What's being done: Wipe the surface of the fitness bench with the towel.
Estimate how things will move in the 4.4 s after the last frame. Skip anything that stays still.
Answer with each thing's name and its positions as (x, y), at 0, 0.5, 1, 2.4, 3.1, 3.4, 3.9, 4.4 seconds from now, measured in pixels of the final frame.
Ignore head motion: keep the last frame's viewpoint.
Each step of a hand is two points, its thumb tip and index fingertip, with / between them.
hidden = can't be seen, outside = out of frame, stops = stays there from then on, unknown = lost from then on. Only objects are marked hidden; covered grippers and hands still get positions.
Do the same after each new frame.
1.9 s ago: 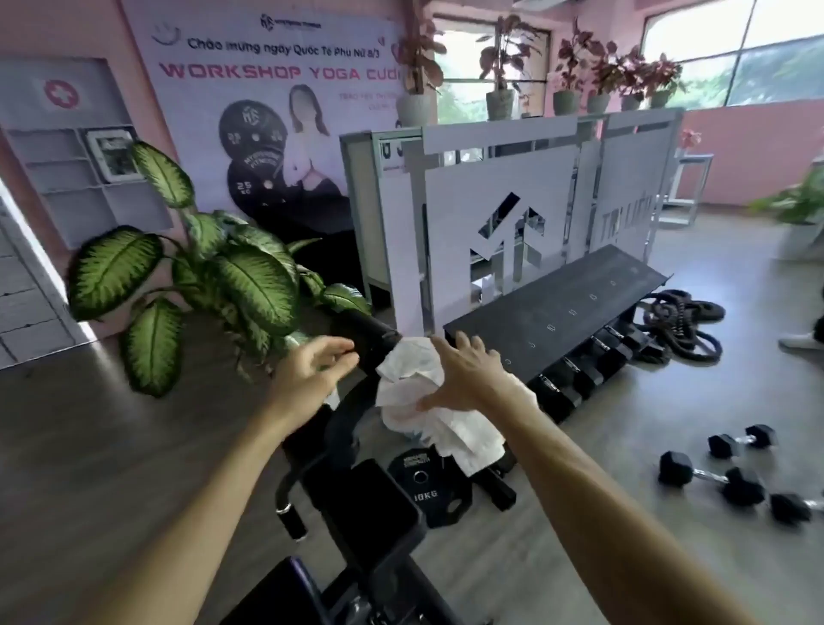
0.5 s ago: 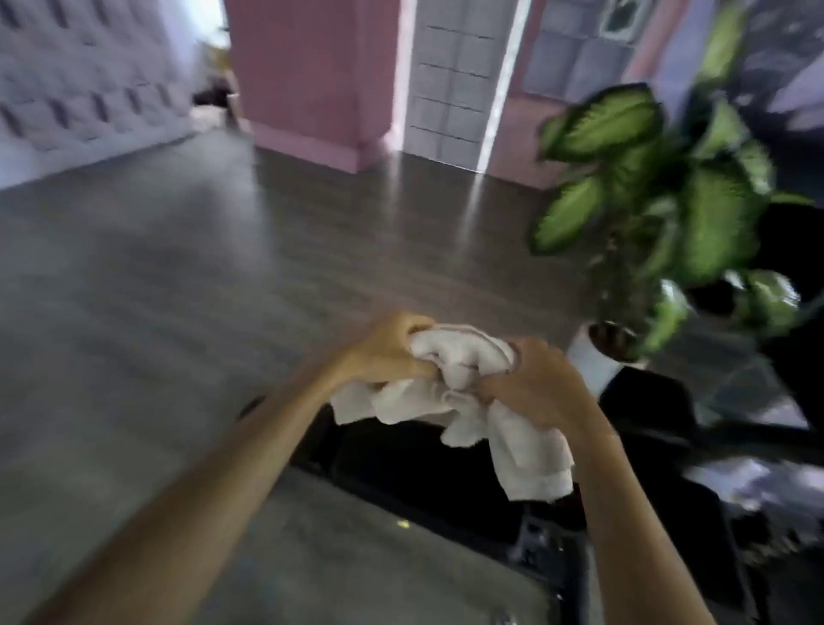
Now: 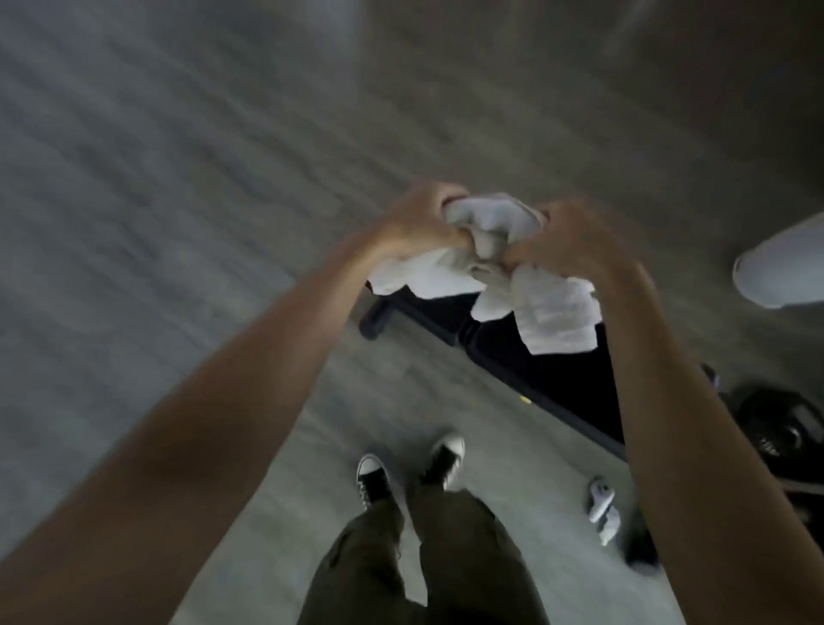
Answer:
white towel: (489, 262) (446, 220) (420, 236) (471, 282) (547, 288) (524, 326) (579, 292) (543, 376)
left hand: (468, 239)/(466, 221) (443, 209)/(444, 194) (385, 213)/(389, 212) (451, 300)/(453, 275) (530, 307)/(534, 284) (507, 359)/(504, 331) (570, 310)/(573, 291) (526, 409)/(530, 389)
right hand: (499, 257)/(520, 241) (452, 211)/(463, 204) (411, 247)/(417, 236) (457, 297)/(460, 283) (536, 297)/(542, 284) (509, 358)/(518, 338) (575, 300)/(578, 286) (525, 408)/(531, 382)

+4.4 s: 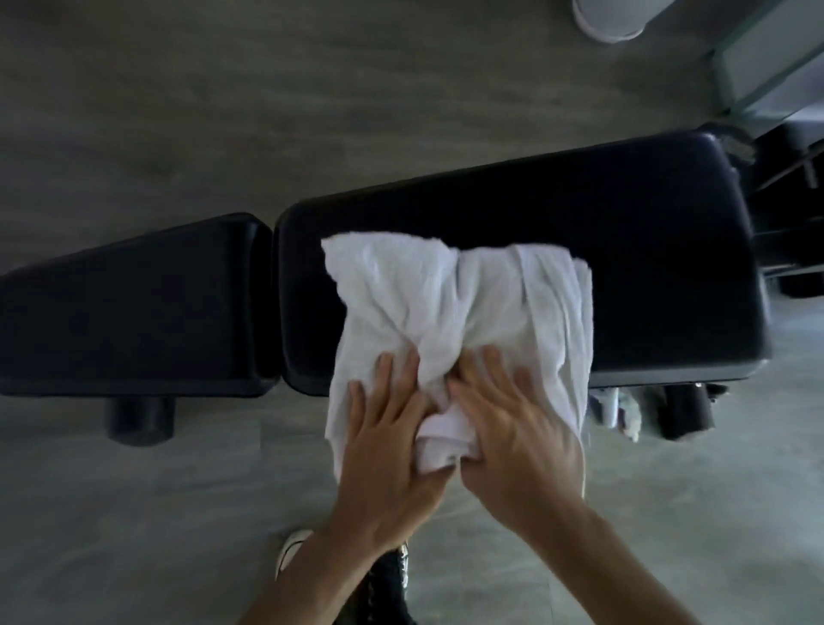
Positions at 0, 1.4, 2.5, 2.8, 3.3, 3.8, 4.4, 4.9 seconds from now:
white towel: (457, 348) (666, 171) (700, 184) (730, 266) (484, 187) (376, 379) (379, 228) (589, 131)
left hand: (469, 449)/(448, 386) (672, 185)/(638, 150) (694, 200)/(671, 152) (712, 351)/(683, 284) (472, 220)/(424, 158) (381, 467)/(371, 398) (398, 317)/(356, 260) (597, 185)/(584, 136)
right hand: (466, 445)/(443, 378) (715, 158)/(691, 103) (743, 199)/(722, 149) (738, 350)/(720, 299) (514, 192)/(488, 114) (414, 451)/(377, 391) (414, 301)/(385, 253) (623, 148)/(591, 100)

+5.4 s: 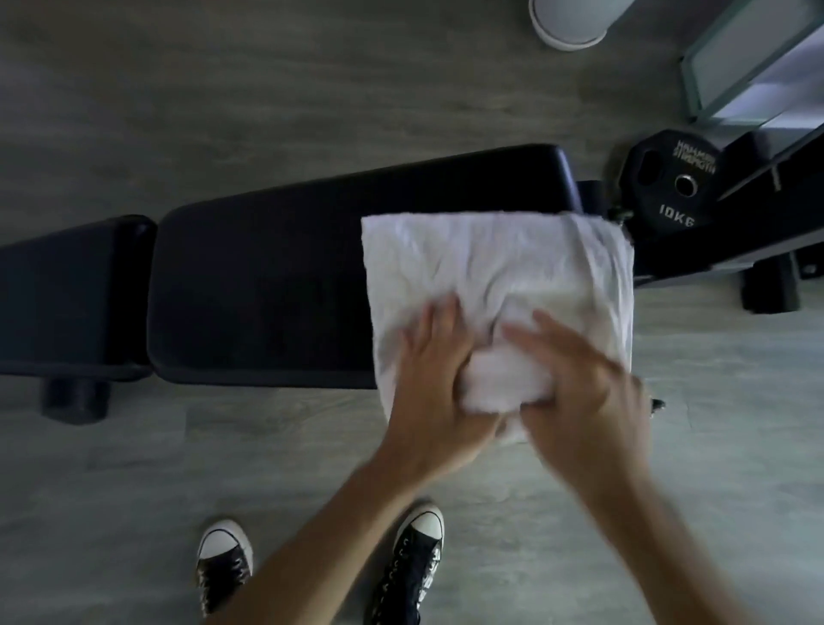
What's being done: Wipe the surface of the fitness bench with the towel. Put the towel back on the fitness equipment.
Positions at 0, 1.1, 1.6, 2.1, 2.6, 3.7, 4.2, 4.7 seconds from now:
white towel: (496, 316) outside outside (52, 254) outside hidden hidden hidden
left hand: (505, 401)/(497, 351) outside outside (73, 296)/(64, 251) outside unknown
right hand: (540, 393)/(503, 330) outside outside (65, 282)/(53, 254) outside unknown

